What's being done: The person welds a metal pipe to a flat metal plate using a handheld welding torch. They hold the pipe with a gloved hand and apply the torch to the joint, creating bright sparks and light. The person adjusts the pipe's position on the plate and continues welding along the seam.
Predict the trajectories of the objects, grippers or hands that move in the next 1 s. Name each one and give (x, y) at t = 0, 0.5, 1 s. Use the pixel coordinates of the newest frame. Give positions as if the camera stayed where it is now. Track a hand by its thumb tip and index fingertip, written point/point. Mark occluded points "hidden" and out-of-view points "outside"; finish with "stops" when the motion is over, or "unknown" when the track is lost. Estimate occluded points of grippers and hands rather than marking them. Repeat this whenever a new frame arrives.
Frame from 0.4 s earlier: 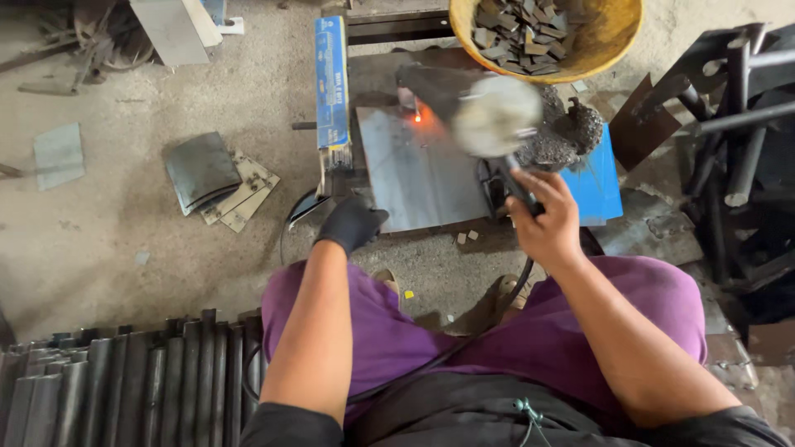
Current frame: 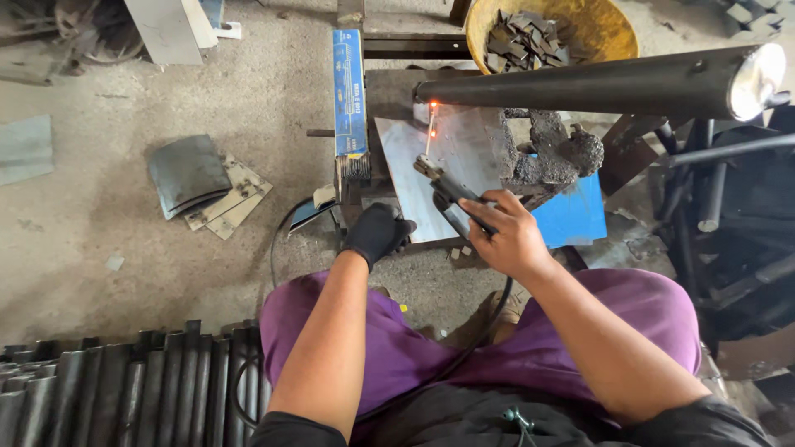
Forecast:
black welding electrode holder: (452, 192) (438, 179) (438, 174)
left hand: (415, 224)/(397, 236) (419, 230)/(407, 232) (426, 230)/(410, 225)
right hand: (472, 223)/(465, 202) (454, 208)/(445, 187) (456, 204)/(447, 183)

